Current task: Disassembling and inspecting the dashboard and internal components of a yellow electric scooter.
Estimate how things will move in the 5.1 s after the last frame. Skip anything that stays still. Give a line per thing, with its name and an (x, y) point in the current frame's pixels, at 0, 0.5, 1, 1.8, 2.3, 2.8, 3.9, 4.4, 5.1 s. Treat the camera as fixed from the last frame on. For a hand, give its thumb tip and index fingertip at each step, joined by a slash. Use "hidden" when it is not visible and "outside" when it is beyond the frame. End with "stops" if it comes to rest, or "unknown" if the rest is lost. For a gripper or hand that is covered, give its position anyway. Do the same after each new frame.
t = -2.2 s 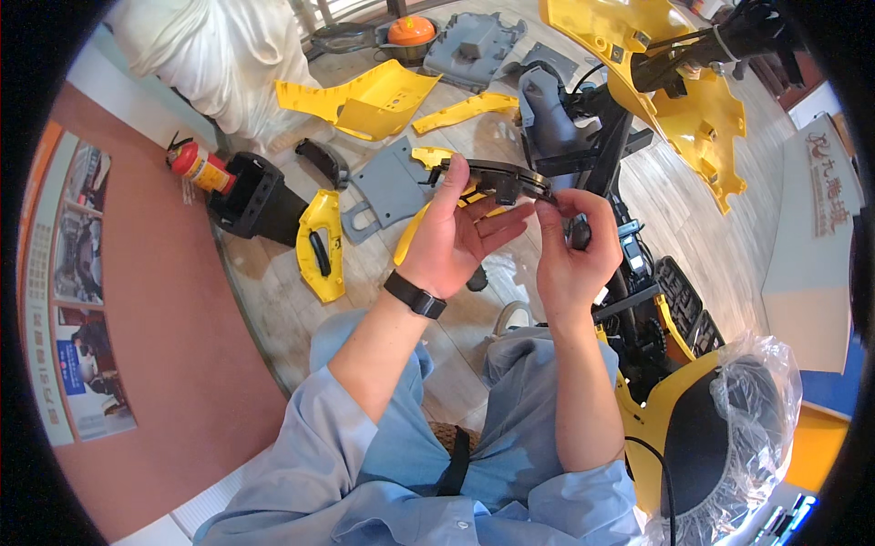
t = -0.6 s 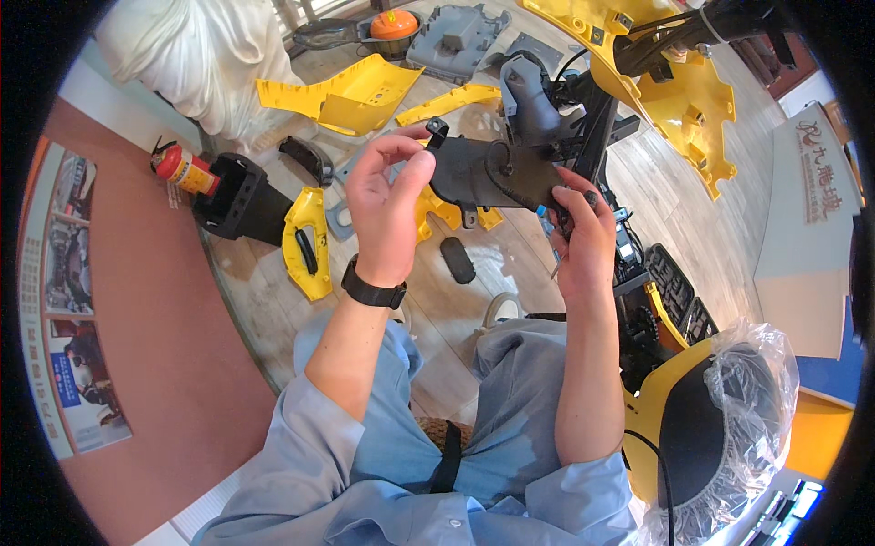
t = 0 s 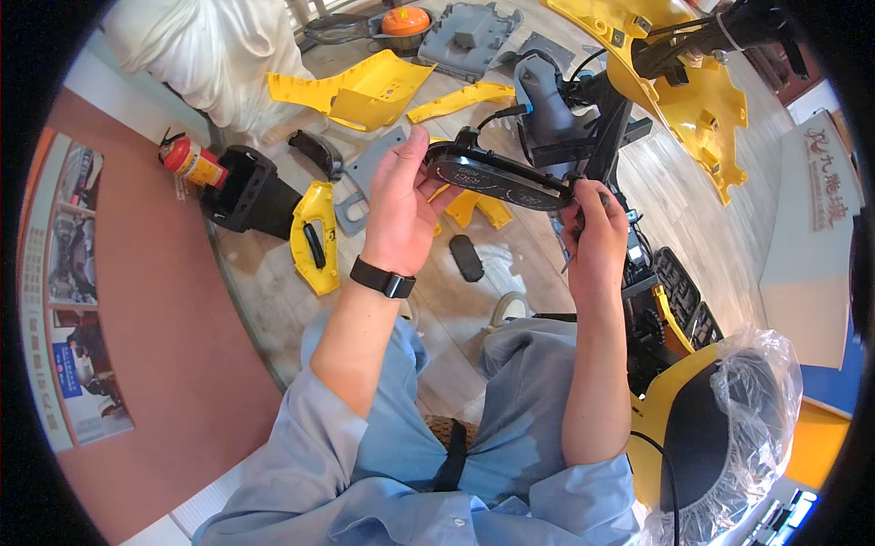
black oval dashboard display unit: (498, 176) (500, 170) (508, 177) (506, 182) (504, 181) (509, 185) (514, 190) (507, 187) (500, 180)
black-handled screwdriver: (577, 227) (593, 218) (587, 235) (585, 231) stops
left hand: (411, 133)/(426, 146) (398, 137)/(432, 136) (394, 132)/(433, 123) (383, 135)/(435, 124) stops
right hand: (580, 178)/(570, 189) (597, 175)/(584, 172) (603, 181)/(601, 156) (619, 200)/(588, 161) (624, 207)/(585, 165) (628, 210)/(585, 165) (634, 219)/(587, 173) (624, 217)/(587, 172) (615, 209)/(583, 172)

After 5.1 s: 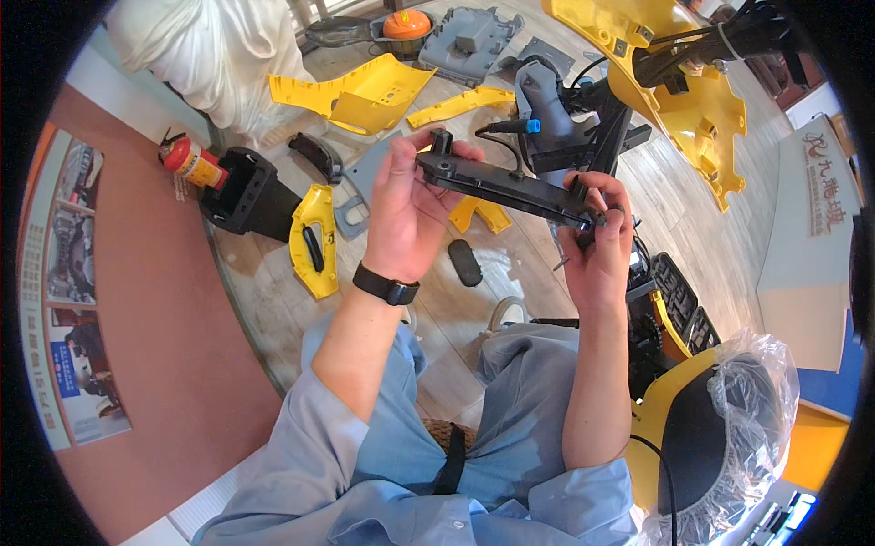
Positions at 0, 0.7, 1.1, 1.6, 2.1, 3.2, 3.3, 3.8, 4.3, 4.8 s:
black oval dashboard display unit: (506, 188) (497, 176) (496, 178) (513, 162) (516, 153) (513, 154) (500, 152) (484, 145) (496, 174) (501, 240)
black-handled screwdriver: (582, 240) (576, 245) (575, 246) (575, 242) (563, 244) (558, 247) (549, 251) (556, 236) (567, 230) (571, 261)
left hand: (391, 142)/(436, 131) (499, 200)/(456, 129) (496, 200)/(443, 123) (498, 180)/(477, 141) (460, 160)/(489, 149) (480, 169)/(486, 144) (464, 157)/(480, 139) (434, 148)/(460, 127) (445, 152)/(473, 143) (473, 192)/(497, 205)
right hand: (617, 219)/(586, 182) (587, 202)/(569, 185) (591, 206)/(565, 193) (607, 181)/(573, 186) (595, 179)/(534, 196) (586, 179)/(522, 208) (564, 186)/(505, 221) (566, 187)/(522, 210) (581, 187)/(548, 188) (589, 194)/(558, 198)

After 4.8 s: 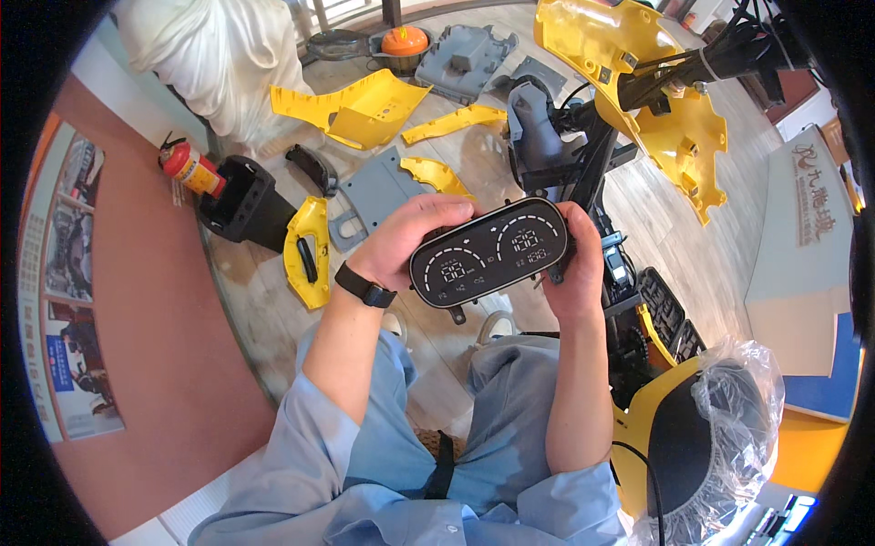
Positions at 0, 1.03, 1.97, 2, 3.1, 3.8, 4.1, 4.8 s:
black oval dashboard display unit: (489, 253) (527, 198) (507, 173) (506, 172) (371, 154) (355, 182) (364, 180) (331, 182)
tinted oval dashboard cover: (458, 281) (458, 281) (458, 281) (458, 281) (458, 281) hidden hidden (460, 257)
black-handled screwdriver: (555, 273) (570, 250) (561, 245) (561, 246) (504, 249) hidden hidden (478, 272)
left hand: (464, 208)/(486, 220) (404, 164)/(464, 172) (470, 197)/(474, 168) (467, 195)/(472, 166) (325, 164)/(349, 148) (320, 190)/(350, 172) (329, 189)/(360, 174) (298, 193)/(319, 174)
right hand: (573, 209)/(544, 214) (603, 204)/(587, 203) (590, 202)/(576, 203) (589, 203)/(575, 204) (484, 249)/(488, 250) (462, 304)/(480, 299) (461, 295)/(473, 291) (457, 280)/(482, 273)

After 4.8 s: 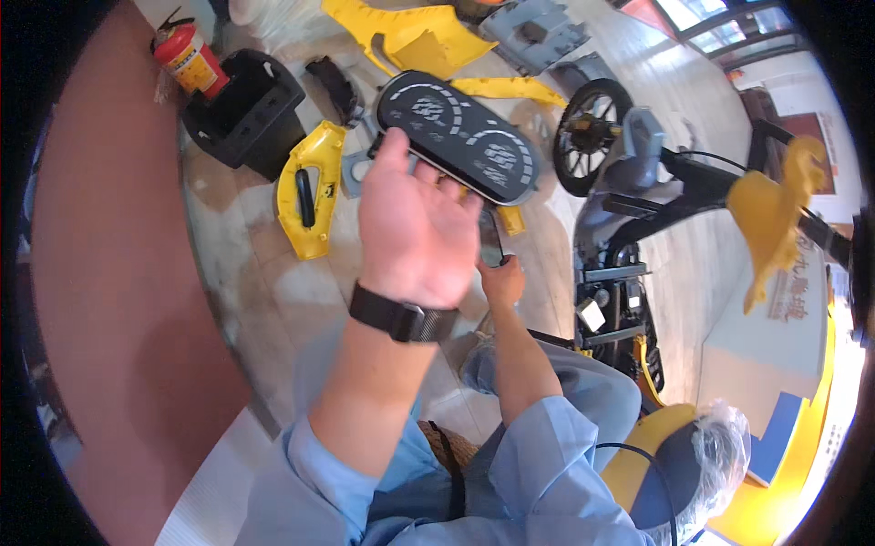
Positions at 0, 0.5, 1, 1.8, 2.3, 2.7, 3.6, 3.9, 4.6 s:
black oval dashboard display unit: (455, 136) (457, 145) (553, 212) (571, 219) stops
tinted oval dashboard cover: (489, 239) (581, 223) (634, 219) (582, 214) (572, 213) (570, 213) (565, 211) (566, 212) (582, 204)
black-handled screwdriver: (505, 261) (606, 274) (665, 298) (634, 279) (631, 278) (627, 278) (614, 275) (618, 273) (634, 274)
left hand: (395, 132)/(435, 116) (400, 130)/(435, 118) (466, 191)/(536, 184) (484, 191)/(548, 191) (504, 182)/(542, 181) (505, 182)/(542, 181) (500, 180)/(541, 184) (503, 178)/(544, 184) (496, 182)/(548, 188)
right hand: (481, 263)/(506, 262) (577, 268)/(610, 254) (627, 292)/(670, 261) (596, 281)/(634, 238) (590, 279)/(629, 235) (587, 276)/(627, 234) (578, 274)/(615, 231) (581, 274)/(618, 231) (594, 274)/(633, 233)

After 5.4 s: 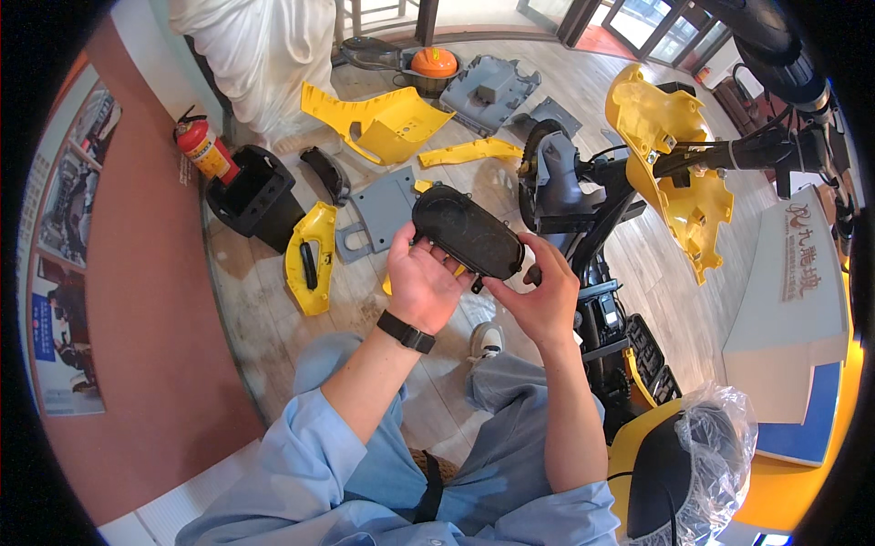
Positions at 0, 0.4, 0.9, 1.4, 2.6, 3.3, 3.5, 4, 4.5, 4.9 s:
black oval dashboard display unit: (466, 232) (464, 233) (464, 232) (460, 232) (465, 230) (446, 243) (440, 261) (473, 322) (473, 318) (482, 244)
tinted oval dashboard cover: (468, 231) (466, 232) (465, 231) (462, 230) (469, 229) (505, 236) (512, 262) (478, 321) (476, 317) (485, 243)
black-handled screwdriver: (532, 276) (530, 276) (530, 277) (527, 276) (536, 279) (574, 284) (587, 291) (562, 315) (559, 308) (554, 281)
left hand: (409, 222)/(444, 215) (407, 222)/(442, 214) (402, 222)/(437, 214) (402, 221)/(436, 215) (397, 211)/(444, 209) (420, 209)/(446, 216) (420, 201)/(449, 227) (473, 244)/(484, 282) (484, 310)/(488, 301) (480, 236)/(476, 223)
right hand: (493, 280)/(522, 236) (493, 280)/(520, 238) (490, 282)/(521, 238) (486, 281)/(517, 237) (491, 281)/(526, 239) (533, 287)/(565, 243) (547, 305)/(566, 253) (535, 350)/(531, 289) (527, 338)/(520, 277) (518, 283)/(538, 247)

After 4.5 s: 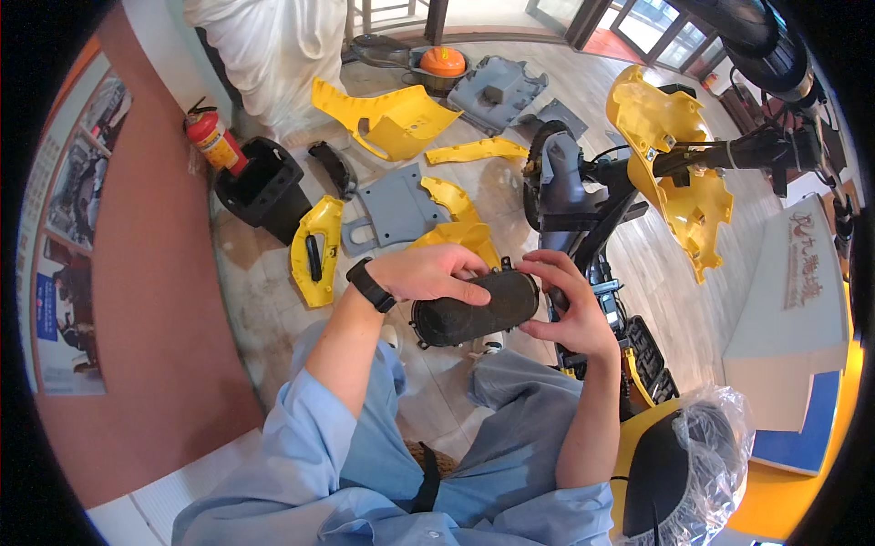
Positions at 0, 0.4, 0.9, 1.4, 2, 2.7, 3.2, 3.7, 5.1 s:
black oval dashboard display unit: (473, 308) (483, 237) (473, 227) (471, 227) (473, 227) (472, 228) (464, 229) (472, 240) (478, 255)
tinted oval dashboard cover: (476, 307) (486, 236) (474, 226) (472, 226) (474, 226) (473, 227) (466, 228) (472, 238) (479, 254)
black-handled screwdriver: (558, 300) (553, 275) (535, 274) (542, 276) (543, 275) (539, 274) (531, 272) (546, 272) (540, 279)
left hand: (484, 300)/(488, 293) (482, 229)/(478, 216) (474, 232)/(469, 205) (476, 234)/(473, 206) (476, 232)/(475, 207) (477, 237)/(473, 208) (469, 230)/(463, 210) (477, 237)/(473, 219) (479, 237)/(480, 235)
right hand: (525, 330)/(520, 269) (518, 276)/(538, 241) (491, 281)/(529, 237) (492, 280)/(531, 236) (493, 280)/(529, 236) (494, 282)/(527, 235) (483, 283)/(519, 240) (517, 259)/(516, 256) (519, 278)/(522, 275)

